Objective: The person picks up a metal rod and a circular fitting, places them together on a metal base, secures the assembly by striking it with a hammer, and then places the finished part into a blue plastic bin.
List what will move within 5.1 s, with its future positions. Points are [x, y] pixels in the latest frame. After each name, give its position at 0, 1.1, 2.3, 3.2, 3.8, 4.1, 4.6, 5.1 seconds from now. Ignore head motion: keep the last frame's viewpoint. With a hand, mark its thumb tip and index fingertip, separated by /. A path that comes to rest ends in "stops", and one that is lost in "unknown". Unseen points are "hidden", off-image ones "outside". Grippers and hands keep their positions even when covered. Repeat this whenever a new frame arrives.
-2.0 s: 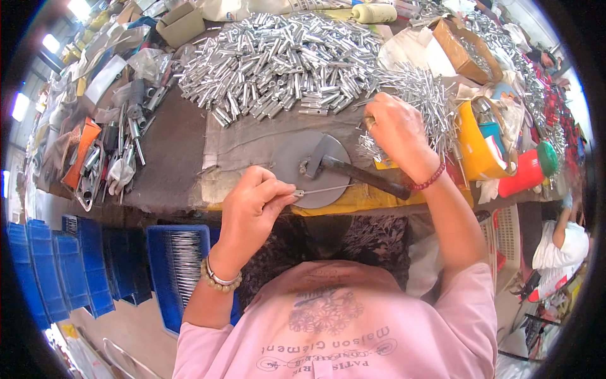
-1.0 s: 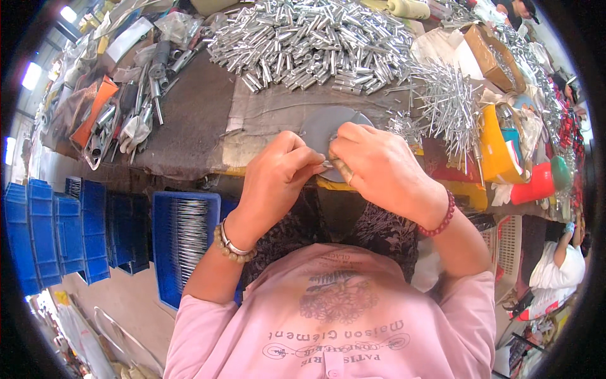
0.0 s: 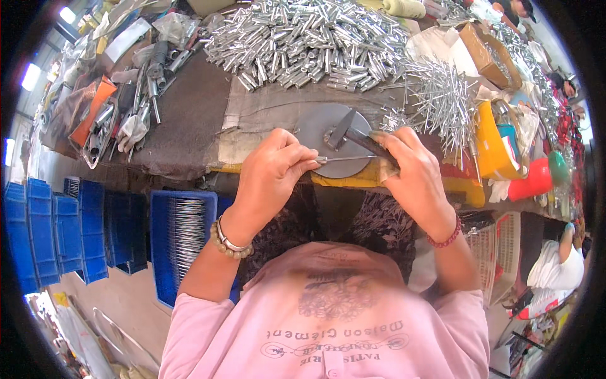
hammer with dark handle: [362, 139] [358, 160] [361, 124] [366, 130] stops
metal tube fitting with thin rod: [327, 159] [322, 160] [325, 163] [314, 180] [178, 247] [183, 270] hidden hidden
left hand: [310, 165]/[311, 154] [310, 167]/[311, 155] [310, 169]/[313, 157] [308, 184]/[290, 152] [186, 248]/[174, 245] [183, 265]/[175, 266] [158, 237]/[155, 240] [246, 97]/[244, 84]
right hand: [388, 162]/[377, 137] [378, 183]/[370, 168] [379, 148]/[373, 133] [326, 226]/[319, 215] [332, 215]/[322, 200] [327, 214]/[320, 203] [326, 224]/[314, 213] [341, 228]/[332, 212]

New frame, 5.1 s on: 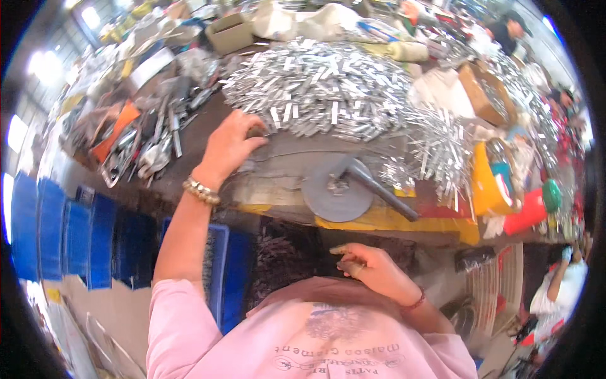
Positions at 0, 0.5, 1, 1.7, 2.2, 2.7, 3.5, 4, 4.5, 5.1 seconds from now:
silver tube fitting: hidden [259, 132] [322, 197] [318, 206] [318, 207] [322, 209] stops
left hand: [260, 142]/[259, 129] [253, 144]/[250, 136] [313, 202]/[312, 194] [316, 210]/[315, 203] [315, 213]/[315, 203] [314, 213]/[317, 204] [314, 212]/[318, 204] [317, 211]/[318, 206] [317, 211]/[317, 206] [313, 210]/[315, 201]
right hand: [341, 266]/[334, 251] [416, 179]/[413, 171] [414, 153]/[415, 153] [370, 218]/[366, 212] [370, 215]/[365, 213] [362, 211]/[357, 209] [350, 194]/[345, 188] [338, 199]/[332, 176] [341, 197]/[334, 177] [347, 202]/[340, 184]

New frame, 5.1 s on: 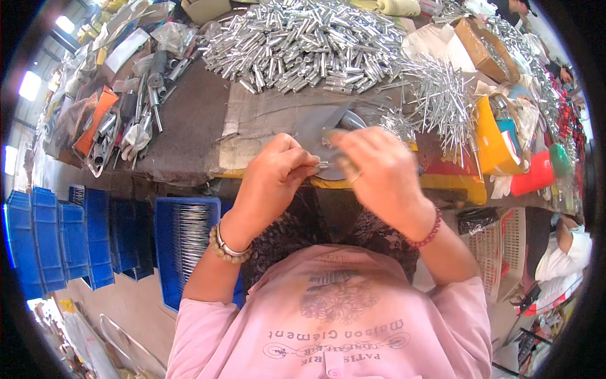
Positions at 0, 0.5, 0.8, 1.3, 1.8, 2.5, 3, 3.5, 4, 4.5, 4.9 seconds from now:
hammer with dark handle: [352, 121] [357, 153] [352, 167] [371, 128] stops
silver tube fitting: [320, 165] [321, 164] [321, 165] [320, 166] [324, 166] [207, 207] [188, 275] hidden hidden hidden hidden
thin metal rod: hidden [342, 163] [341, 165] [341, 169] [334, 197] [229, 231] hidden hidden hidden hidden hidden
silver tube fitting: hidden hidden hidden hidden hidden hidden hidden hidden hidden [241, 94] [293, 138]
right hand: [345, 157]/[336, 138] [382, 172]/[370, 148] [375, 187]/[360, 172] [364, 178]/[364, 171] [335, 220]/[337, 206] [334, 218]/[327, 204] [331, 213]/[326, 203] [328, 223]/[318, 214] [339, 225]/[331, 215] [402, 167]/[398, 154] [405, 100]/[402, 103]

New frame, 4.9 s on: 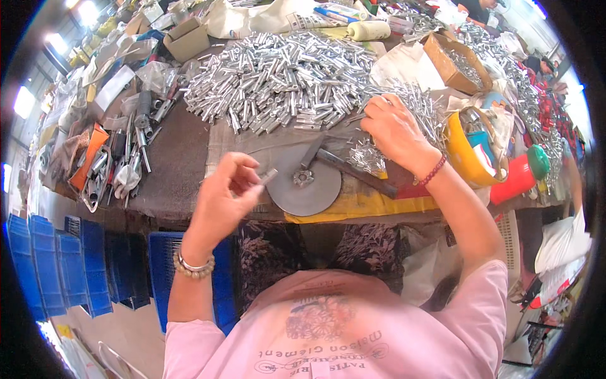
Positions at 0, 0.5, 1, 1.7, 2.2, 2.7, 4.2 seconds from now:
silver tube fitting: [267, 178] [288, 193] [292, 193] [293, 195] [294, 193] hidden hidden
thin metal rod: hidden [328, 176] [309, 191] [304, 195] [323, 193] hidden hidden
left hand: [256, 190]/[253, 168] [282, 199]/[285, 189] [286, 199]/[285, 189] [284, 202]/[284, 191] [288, 199]/[287, 189] [307, 190]/[293, 193] [301, 189]/[294, 180]
right hand: [374, 129]/[371, 132] [350, 180]/[348, 176] [332, 200]/[333, 200] [323, 203]/[322, 202] [366, 125]/[364, 125] [362, 152]/[351, 137] [303, 203]/[265, 172]

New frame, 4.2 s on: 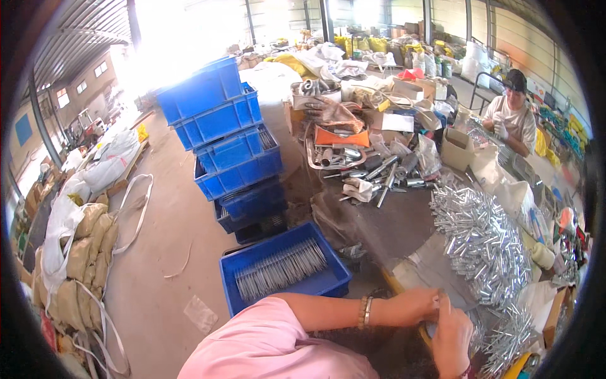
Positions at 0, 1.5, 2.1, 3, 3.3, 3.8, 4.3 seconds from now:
hammer with dark handle: hidden [462, 330] [456, 331] [447, 334] [461, 335] [449, 334] [454, 324]
left hand: [433, 319]/[437, 310] [422, 316]/[434, 312] [420, 315]/[432, 312] [421, 319]/[430, 314] [421, 319]/[430, 315] [421, 319]/[430, 316] [418, 313]/[433, 318]
right hand: [430, 327]/[440, 292] [448, 353]/[460, 333] [450, 347]/[460, 331] [437, 354]/[443, 340] [449, 354]/[458, 340] [441, 356]/[447, 341] [451, 344]/[457, 328]

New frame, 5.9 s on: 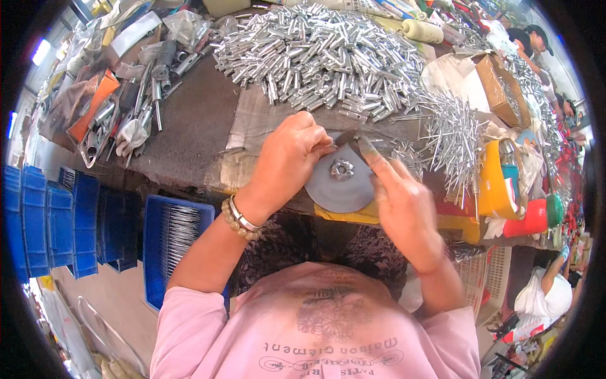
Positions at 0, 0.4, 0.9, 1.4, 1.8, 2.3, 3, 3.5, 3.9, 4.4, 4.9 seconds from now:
hammer with dark handle: [363, 151] [383, 146] [391, 160] [387, 150] [389, 135] [419, 141] [385, 147] [370, 160] stops
silver tube fitting: [331, 145] [335, 144] [336, 141] [333, 143] [333, 144] [335, 144] [328, 156] [322, 189] [320, 191] [307, 198] [172, 254]
thin metal rod: [354, 142] [357, 142] [351, 141] [356, 141] [359, 141] [363, 142] [358, 158] [348, 198] [330, 222] [316, 235] hidden
left hand: [326, 149]/[324, 143] [327, 148]/[325, 141] [323, 150]/[332, 141] [324, 147]/[322, 140] [323, 148]/[321, 141] [326, 150]/[324, 143] [317, 159]/[317, 153] [309, 190]/[314, 180] [301, 202]/[302, 180] [311, 219]/[293, 181] [179, 257]/[167, 253]
right hand: [381, 181]/[366, 149] [394, 177]/[383, 149] [401, 187]/[399, 148] [396, 180]/[393, 138] [398, 167]/[390, 128] [400, 173]/[389, 139] [390, 175]/[387, 155] [374, 199]/[380, 196] [335, 244]/[328, 236] [321, 256]/[310, 245] [314, 243]/[312, 228]

